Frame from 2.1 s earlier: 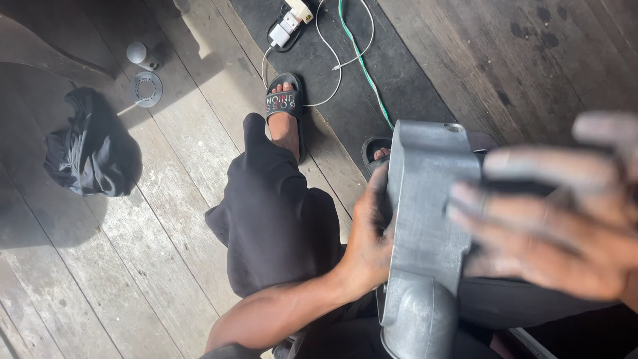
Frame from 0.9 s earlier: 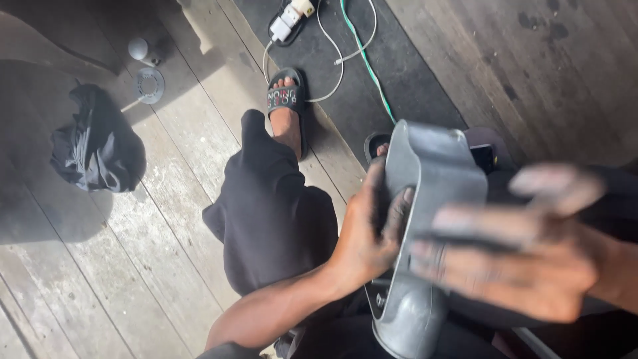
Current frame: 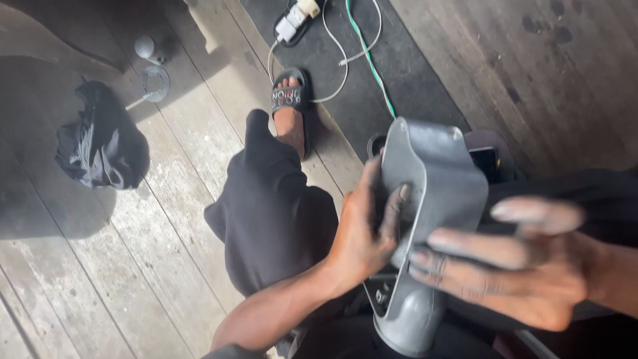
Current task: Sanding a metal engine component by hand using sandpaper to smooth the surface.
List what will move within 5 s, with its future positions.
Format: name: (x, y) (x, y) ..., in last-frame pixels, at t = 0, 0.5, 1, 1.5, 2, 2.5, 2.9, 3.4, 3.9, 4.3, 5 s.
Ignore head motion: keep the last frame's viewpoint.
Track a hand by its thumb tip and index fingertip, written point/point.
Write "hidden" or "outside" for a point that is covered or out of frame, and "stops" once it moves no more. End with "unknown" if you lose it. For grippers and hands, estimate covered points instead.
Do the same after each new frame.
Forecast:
gray metal engine housing: (427, 231) (419, 234) (424, 231) (429, 229) (436, 236) (440, 236) (438, 236) (436, 237) (427, 242) (426, 243) (429, 236)
small dark piece of sandpaper: (415, 261) (448, 201) (435, 263) (473, 201) (429, 275) (457, 198) (446, 210) (433, 273) (465, 196) (434, 270) (432, 233)
left hand: (403, 191)/(391, 157) (400, 193)/(392, 159) (405, 193)/(399, 155) (406, 200)/(399, 160) (414, 195)/(408, 166) (414, 198)/(405, 171) (413, 198)/(405, 168) (415, 198)/(411, 168) (410, 207)/(414, 172) (412, 210)/(417, 177) (415, 211)/(419, 179)
right hand: (431, 240)/(419, 246) (467, 275)/(438, 244) (496, 337)/(449, 241) (495, 293)/(469, 246) (468, 275)/(445, 260) (468, 262)/(447, 233) (466, 281)/(439, 260) (478, 334)/(450, 250) (513, 310)/(481, 198) (492, 357)/(452, 242) (489, 317)/(446, 213)

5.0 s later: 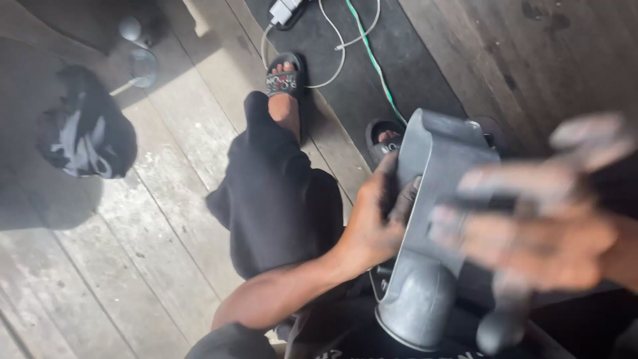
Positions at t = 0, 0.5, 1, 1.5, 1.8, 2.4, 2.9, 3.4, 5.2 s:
gray metal engine housing: (433, 224) (442, 230) (425, 216) (415, 212) (413, 204) (424, 187) (410, 176) (410, 177) (419, 184)
small dark piece of sandpaper: (441, 219) (449, 179) (458, 162) (449, 165) (440, 134) (454, 153) (436, 208) (453, 210) (581, 180)
left hand: (419, 200)/(423, 168) (426, 193)/(424, 160) (411, 173)/(412, 139) (408, 175)/(420, 147) (409, 183)/(414, 147) (395, 160)/(399, 129) (392, 169)/(374, 118) (403, 175)/(389, 129) (387, 159)/(402, 153)
right hand: (498, 298)/(453, 199) (491, 290)/(456, 179) (488, 203)/(470, 176) (465, 231)/(460, 174) (462, 199)/(446, 144) (468, 182)/(463, 165) (464, 246)/(450, 220) (473, 226)/(461, 219) (605, 160)/(587, 155)

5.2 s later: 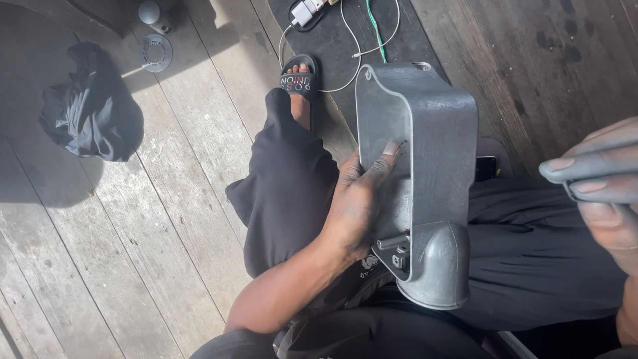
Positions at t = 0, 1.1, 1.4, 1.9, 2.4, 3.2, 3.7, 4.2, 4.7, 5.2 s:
gray metal engine housing: (421, 182) (431, 182) (442, 189) (445, 200) (404, 196) (384, 191) (381, 190) (435, 218) (428, 216) (408, 219)
small dark piece of sandpaper: (570, 189) (510, 222) (487, 221) (469, 217) (571, 159) (501, 180) (521, 181) (480, 182) (446, 207) (432, 178)
left hand: (390, 156)/(404, 151) (408, 160)/(417, 152) (417, 174)/(425, 163) (419, 174)/(435, 151) (404, 197)/(412, 157) (394, 172)/(401, 138) (410, 188)/(421, 145) (418, 172)/(430, 168) (412, 171)/(427, 173) (418, 194)/(435, 167)
right hand: (593, 172)/(577, 166) (517, 231)/(519, 212) (495, 237)/(507, 229) (485, 234)/(476, 226) (573, 163)/(589, 168) (500, 194)/(516, 184) (535, 188)/(537, 172) (493, 201)/(488, 195) (455, 285)/(449, 224) (438, 229)/(432, 198)

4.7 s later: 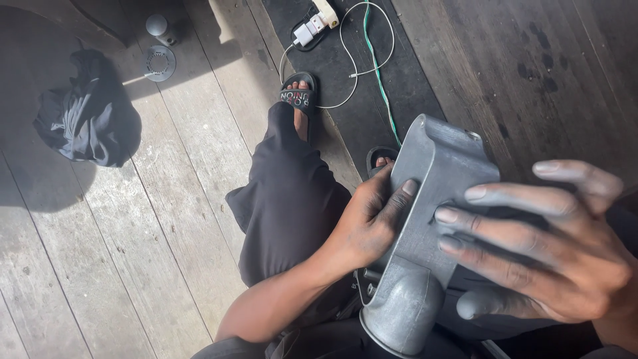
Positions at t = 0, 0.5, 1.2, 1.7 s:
gray metal engine housing: (425, 231) (404, 234) (392, 224) (380, 213)
small dark piece of sandpaper: (444, 223) (431, 196) (426, 167) (418, 178)
left hand: (410, 188)/(423, 191) (415, 210)/(429, 186) (392, 200)/(401, 162) (390, 203)/(390, 153)
right hand: (453, 297)/(446, 239) (435, 244)/(432, 215) (436, 227)/(430, 200) (412, 216)/(418, 180)

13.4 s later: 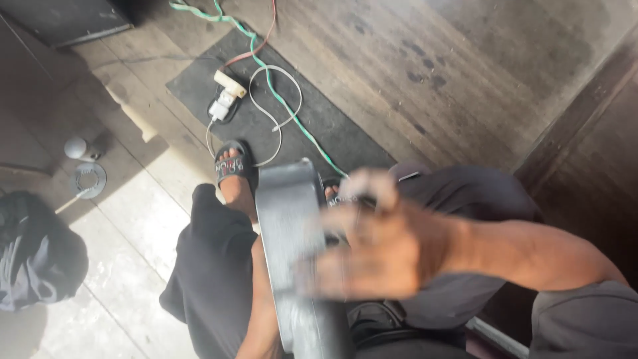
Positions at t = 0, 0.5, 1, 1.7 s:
gray metal engine housing: hidden hidden (301, 284) (349, 271)
right hand: (323, 269)/(302, 269) (331, 233)/(313, 243) (337, 255)/(309, 267) (368, 224)/(341, 246)

